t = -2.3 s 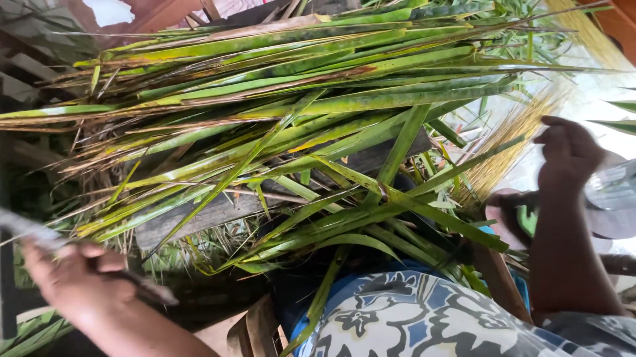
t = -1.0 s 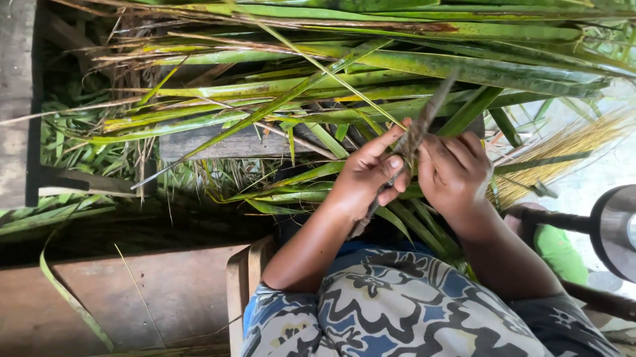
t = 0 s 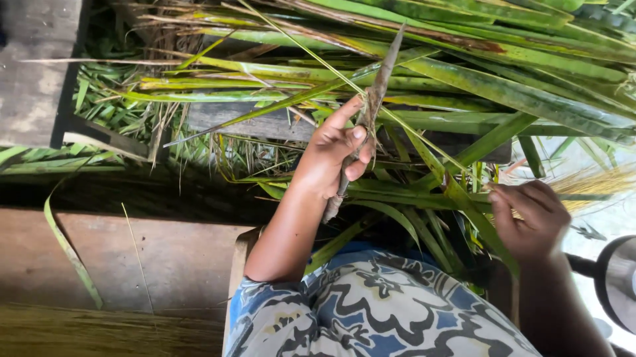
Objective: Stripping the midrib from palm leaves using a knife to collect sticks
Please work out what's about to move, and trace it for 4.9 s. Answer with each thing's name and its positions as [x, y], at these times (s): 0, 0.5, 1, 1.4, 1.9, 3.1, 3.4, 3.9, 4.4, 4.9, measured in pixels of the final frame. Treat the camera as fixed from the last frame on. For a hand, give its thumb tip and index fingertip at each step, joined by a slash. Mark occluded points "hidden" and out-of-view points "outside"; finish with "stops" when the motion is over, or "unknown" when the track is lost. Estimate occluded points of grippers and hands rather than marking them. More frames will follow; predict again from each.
knife: [368, 121] [317, 106] [235, 94] [221, 100] [429, 167] [415, 175] [406, 163] [408, 159] [383, 148] [397, 158]
thin palm midrib: [363, 94] [372, 109] [386, 112] [514, 58] [345, 90] [337, 74] [338, 77] [355, 87] [363, 106] [357, 101]
left hand: [364, 134]/[364, 100] [316, 114]/[309, 77] [232, 78]/[221, 48] [219, 91]/[225, 76] [412, 182]/[432, 138] [407, 177]/[417, 142] [397, 175]/[407, 137] [396, 169]/[405, 135] [377, 156]/[382, 124] [389, 169]/[393, 136]
right hand: [496, 188]/[493, 188] [531, 211]/[538, 207] [575, 194]/[573, 189] [564, 157]/[567, 149] [445, 149]/[440, 145] [440, 167]/[443, 162] [443, 176]/[444, 163] [446, 181]/[449, 173] [449, 190]/[449, 180] [438, 171]/[432, 169]

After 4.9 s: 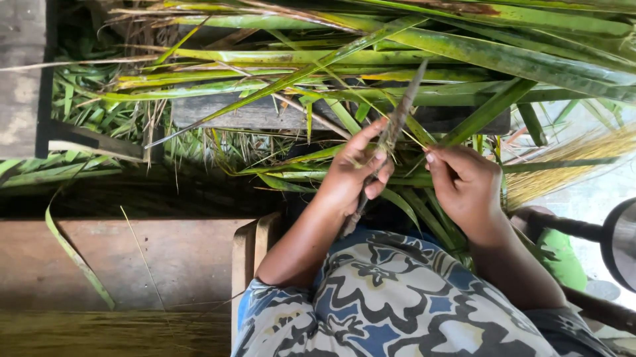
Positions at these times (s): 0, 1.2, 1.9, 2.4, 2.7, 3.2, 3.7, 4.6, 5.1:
knife: [390, 142] [346, 125] [348, 127] [314, 119] [285, 107] [247, 108] [203, 113] [440, 154] [378, 119]
thin palm midrib: [343, 84] [364, 112] [362, 113] [362, 118] [373, 124] [386, 127] [392, 115] [405, 87] [432, 130]
left hand: [382, 154]/[384, 119] [348, 137]/[346, 101] [346, 139]/[344, 102] [315, 125]/[308, 91] [288, 116]/[279, 83] [246, 108]/[233, 76] [212, 110]/[189, 86] [430, 164]/[446, 124] [372, 126]/[378, 82]
right hand: [433, 152]/[427, 151] [458, 180]/[458, 173] [456, 182]/[456, 176] [493, 190]/[491, 183] [527, 175]/[525, 176] [565, 170]/[559, 169] [604, 167]/[600, 168] [485, 165]/[481, 157] [506, 186]/[503, 179]

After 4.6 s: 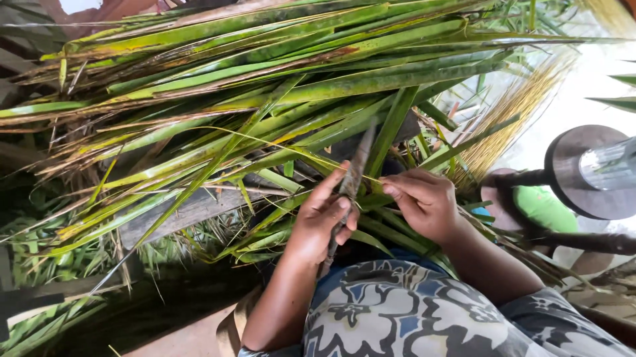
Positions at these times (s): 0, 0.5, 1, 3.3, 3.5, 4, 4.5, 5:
knife: [350, 190] [283, 184] [234, 206] [327, 184] [364, 198] [364, 183] [297, 164] [318, 168]
thin palm midrib: [293, 150] [336, 172] [323, 180] hidden hidden hidden hidden hidden
palm midrib with green leaf remnant: hidden hidden hidden hidden hidden [287, 150] [305, 132] [250, 145]
left hand: [346, 202]/[343, 164] [281, 191]/[269, 155] [234, 208]/[218, 177] [325, 195]/[333, 175] [354, 220]/[364, 192] [362, 192]/[362, 145] [297, 169]/[291, 136] [318, 182]/[311, 150]
right hand: [389, 185]/[382, 180] [423, 189]/[418, 185] [432, 187]/[425, 183] [583, 143]/[586, 134] [530, 145]/[535, 133] [402, 160]/[409, 156] [434, 158]/[439, 154] [355, 152]/[342, 140]

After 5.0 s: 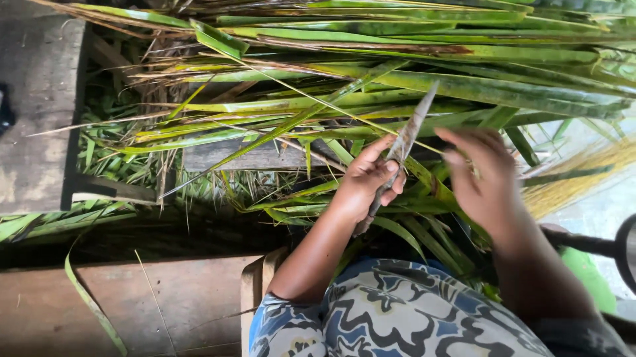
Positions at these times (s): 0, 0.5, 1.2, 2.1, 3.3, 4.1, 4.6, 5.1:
knife: [399, 155] [402, 165] [360, 141] [310, 126] [356, 144] [352, 146] [402, 179] [354, 150]
palm midrib with green leaf remnant: [343, 112] [337, 107] [356, 111] [383, 140] [370, 137] [395, 156] [404, 152] [405, 161]
left hand: [395, 168]/[398, 136] [395, 173]/[401, 136] [357, 143]/[360, 111] [310, 125]/[307, 99] [351, 151]/[355, 124] [352, 149]/[356, 121] [397, 187]/[403, 154] [351, 153]/[354, 122]
right hand: [447, 150]/[440, 134] [422, 147]/[418, 150] [425, 163]/[418, 161] [457, 185]/[452, 177] [432, 192]/[419, 187] [416, 177]/[408, 172] [421, 166]/[416, 172] [424, 180]/[417, 174]

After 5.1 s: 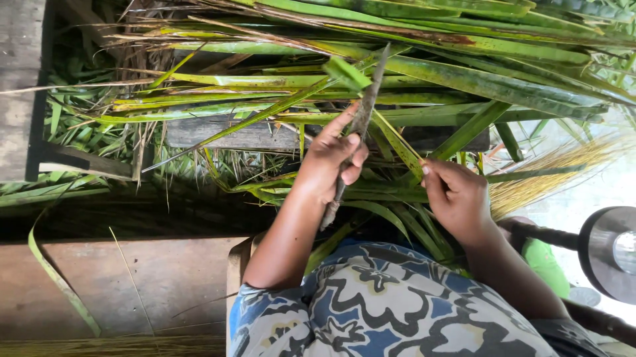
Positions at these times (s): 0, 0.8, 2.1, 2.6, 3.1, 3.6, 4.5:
knife: [358, 134] [390, 156] [384, 158] [367, 152] [390, 167] [349, 135] [327, 137]
palm midrib with green leaf remnant: [409, 149] [411, 152] [407, 147] [408, 152] [407, 150] [409, 155] [401, 162]
left hand: [355, 137]/[360, 104] [385, 161]/[390, 129] [382, 163]/[385, 131] [366, 147]/[367, 118] [389, 170]/[399, 151] [351, 134]/[357, 106] [329, 131]/[333, 103]
right hand: [426, 169]/[419, 163] [417, 159]/[411, 149] [413, 152]/[408, 148] [417, 156]/[411, 151] [412, 155]/[409, 149] [419, 161]/[408, 155] [408, 170]/[400, 163]

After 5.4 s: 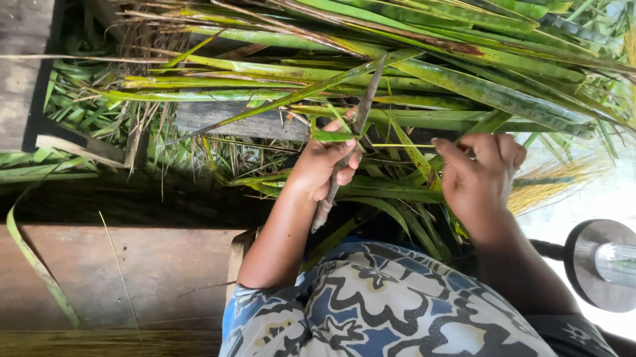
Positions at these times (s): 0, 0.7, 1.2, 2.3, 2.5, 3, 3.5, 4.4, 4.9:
knife: [353, 139] [385, 159] [405, 167] [363, 132] [355, 129] [358, 130] [379, 153] [380, 146] [374, 140]
palm midrib with green leaf remnant: [422, 146] [482, 133] [337, 51] [298, 82] [331, 98] [622, 163] hidden hidden hidden
left hand: [354, 141]/[358, 112] [379, 171]/[391, 136] [402, 177]/[414, 143] [365, 141]/[362, 111] [357, 137]/[355, 104] [363, 134]/[354, 108] [384, 155]/[381, 131] [385, 153]/[377, 137] [376, 153]/[368, 110]
right hand: [459, 150]/[437, 141] [443, 151]/[467, 141] [423, 168]/[426, 159] [508, 179]/[506, 173] [554, 186]/[547, 175] [572, 199]/[576, 195] [554, 204]/[554, 208] [486, 225]/[485, 223] unknown

